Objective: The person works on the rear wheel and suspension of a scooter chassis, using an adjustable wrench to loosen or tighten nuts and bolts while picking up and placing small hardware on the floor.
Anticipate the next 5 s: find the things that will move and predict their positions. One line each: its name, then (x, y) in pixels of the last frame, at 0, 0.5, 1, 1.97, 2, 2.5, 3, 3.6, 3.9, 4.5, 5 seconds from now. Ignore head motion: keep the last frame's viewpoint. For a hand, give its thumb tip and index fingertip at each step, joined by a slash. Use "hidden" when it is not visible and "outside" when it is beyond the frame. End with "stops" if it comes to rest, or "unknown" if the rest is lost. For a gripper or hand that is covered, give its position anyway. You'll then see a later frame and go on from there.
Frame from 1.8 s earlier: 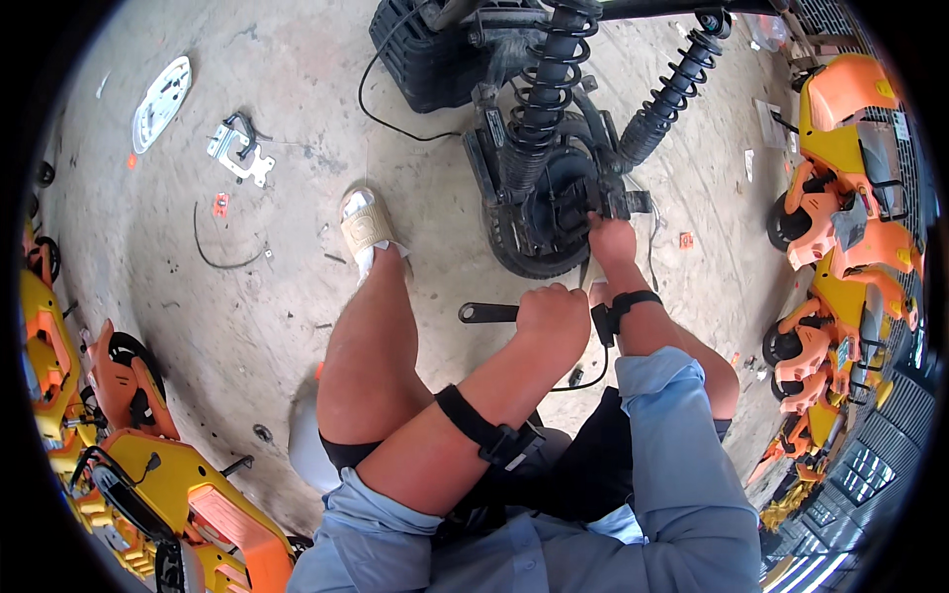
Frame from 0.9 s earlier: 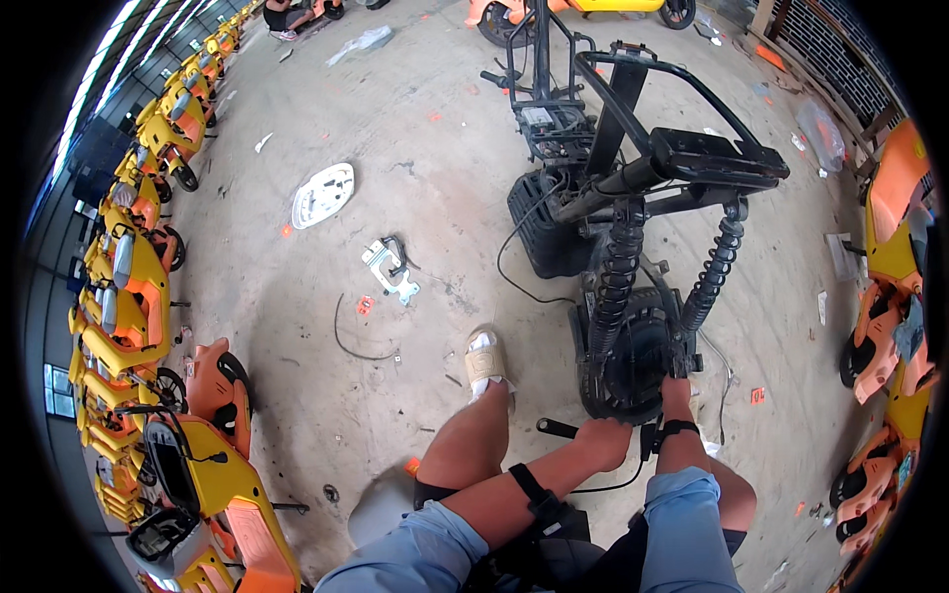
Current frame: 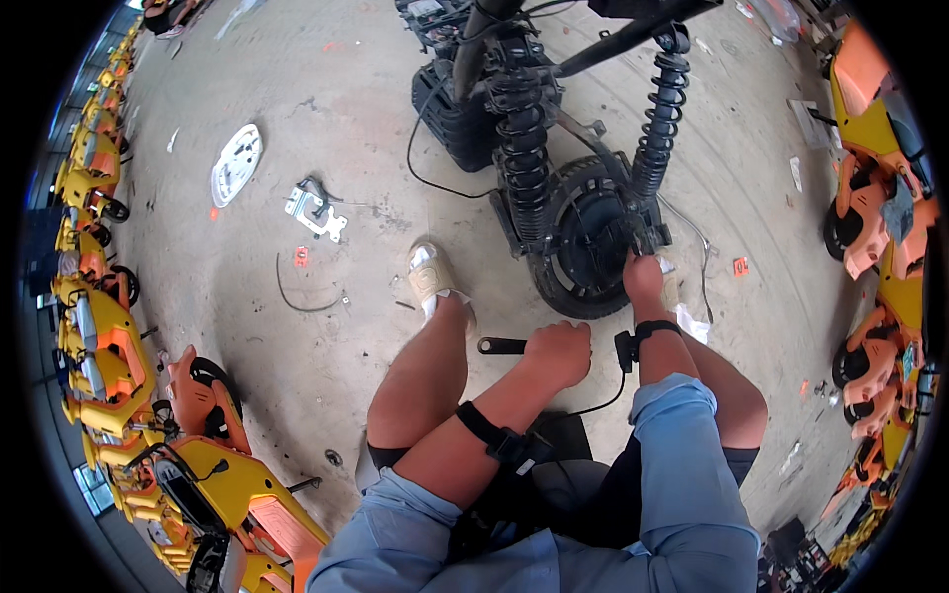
black-handled adjustable wrench: (525, 347) (527, 346) (537, 356) (539, 359) (538, 359) (538, 361) (540, 358) stops
left hand: (582, 356)/(576, 338) (586, 353)/(580, 338) (589, 363)/(590, 350) stops

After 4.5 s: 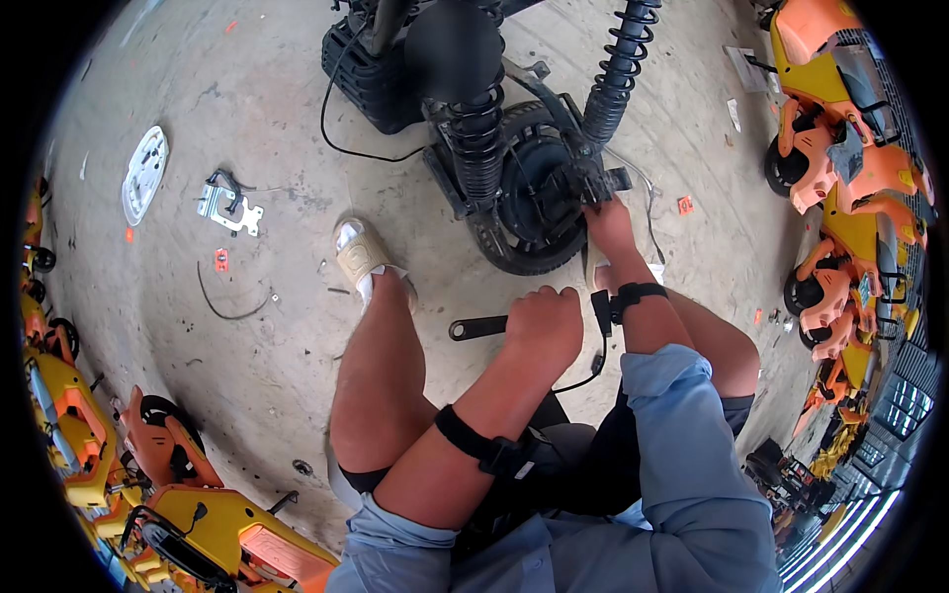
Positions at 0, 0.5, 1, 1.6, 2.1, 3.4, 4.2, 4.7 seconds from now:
black-handled adjustable wrench: (507, 325) (506, 326) (509, 322) (522, 310) (531, 308) (528, 318) (500, 316) (496, 289)
left hand: (564, 324)/(557, 308) (559, 324)/(557, 313) (561, 322)/(557, 309) (574, 311)/(568, 300) (576, 310)/(570, 296) (575, 319)/(571, 309) (561, 319)/(556, 303) (547, 309)/(541, 272)
right hand: (587, 207)/(592, 204) (583, 210)/(586, 214) (583, 201)/(588, 205) (588, 194)/(597, 200) (589, 189)/(593, 202) (584, 205)/(593, 212) (567, 200)/(582, 202) (577, 246)/(572, 246)

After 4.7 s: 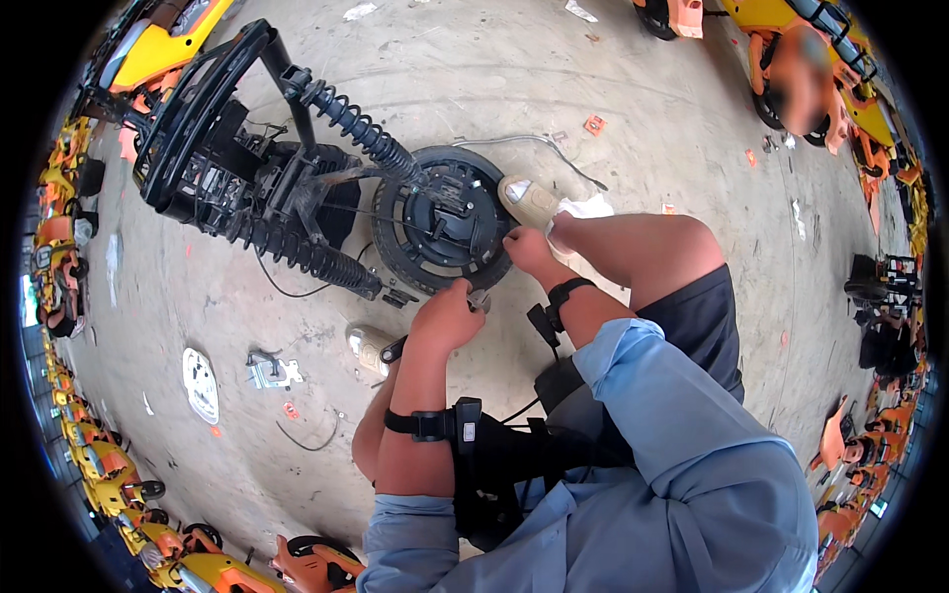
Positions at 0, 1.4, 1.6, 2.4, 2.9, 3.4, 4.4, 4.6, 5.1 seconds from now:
black-handled adjustable wrench: (433, 326) (422, 343) (420, 342) (446, 356) (455, 351) (457, 358) (465, 365) (459, 358) (467, 290)
small metal nut: hidden (461, 183) (461, 183) (534, 149) (507, 238) (517, 283) (503, 283) (493, 251) (470, 210)
left hand: (478, 316)/(464, 290) (455, 331)/(446, 311) (453, 330)/(443, 312) (478, 346)/(471, 329) (493, 337)/(484, 322) (493, 341)/(484, 327) (498, 349)/(489, 335) (491, 343)/(482, 329) (477, 295)/(460, 265)
right hand: (505, 241)/(507, 242) (472, 258)/(479, 237) (500, 187)/(499, 187) (525, 157)/(531, 151) (504, 247)/(506, 238) (513, 288)/(515, 282) (496, 284)/(500, 281) (485, 251)/(488, 251) (465, 220)/(457, 213)

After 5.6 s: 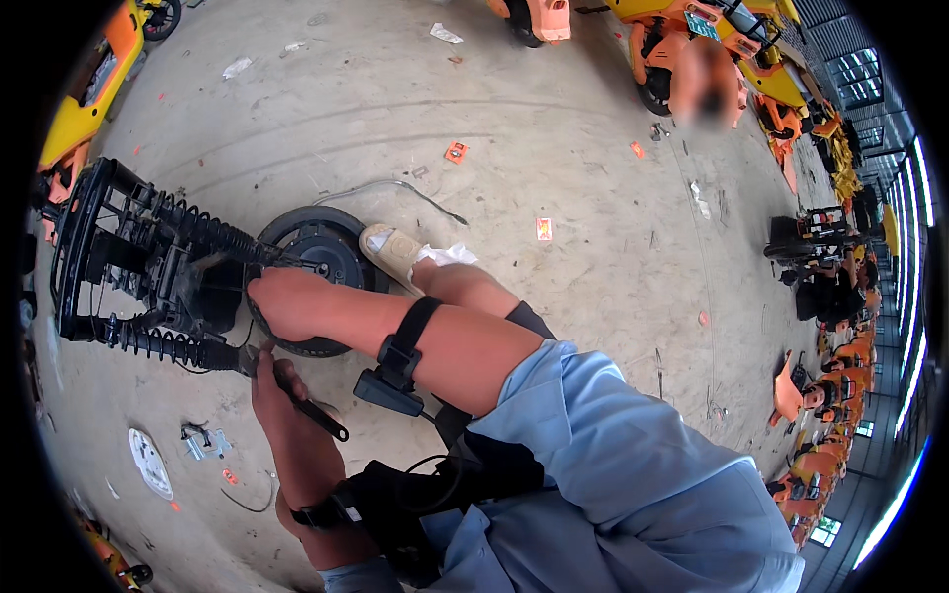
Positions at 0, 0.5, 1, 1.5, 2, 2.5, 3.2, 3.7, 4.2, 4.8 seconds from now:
black-handled adjustable wrench: (297, 396) (286, 386) (284, 381) (290, 383) (290, 382) (289, 382) (288, 384) (291, 389) (296, 379) (291, 369)
small metal nut: (261, 315) (242, 325) (238, 335) (245, 339) (250, 334) (251, 331) (255, 334) (253, 346) (262, 339) (249, 341)
left hand: (259, 353)/(273, 343) (261, 343)/(284, 346) (274, 339)/(280, 343) (287, 345)/(276, 336) (280, 340)/(275, 333) (278, 346)/(273, 329) (280, 340)/(285, 330) (284, 339)/(293, 337) (290, 336)/(294, 327) (284, 336)/(289, 334)
right hand: (277, 315)/(270, 304) (257, 319)/(250, 307) (258, 324)/(245, 313) (263, 328)/(253, 316) (269, 322)/(260, 311) (271, 317)/(260, 307) (274, 323)/(265, 310) (285, 322)/(275, 315) (288, 315)/(277, 307) (276, 322)/(267, 313)

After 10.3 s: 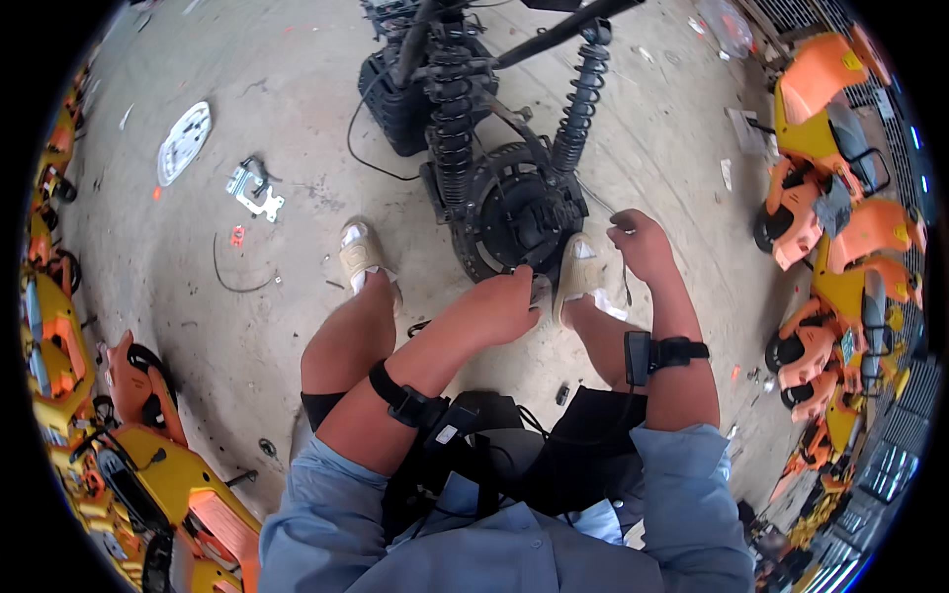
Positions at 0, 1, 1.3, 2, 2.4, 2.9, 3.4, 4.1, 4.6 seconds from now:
black-handled adjustable wrench: (482, 308) (477, 329) (474, 316) (499, 322) (501, 321) (499, 322) (474, 318) (453, 316) (462, 319)
left hand: (535, 315)/(521, 281) (532, 336)/(532, 327) (521, 327)/(521, 322) (535, 345)/(539, 336) (539, 354)/(542, 346) (541, 347)/(541, 339) (527, 333)/(526, 324) (487, 336)/(484, 316) (495, 337)/(490, 317)
right hand: (613, 234)/(616, 224) (562, 234)/(574, 239) (563, 237)/(573, 239) (565, 233)/(582, 225) (565, 232)/(581, 228) (562, 229)/(577, 239) (556, 225)/(566, 242) (550, 225)/(555, 232) (547, 225)/(552, 229)

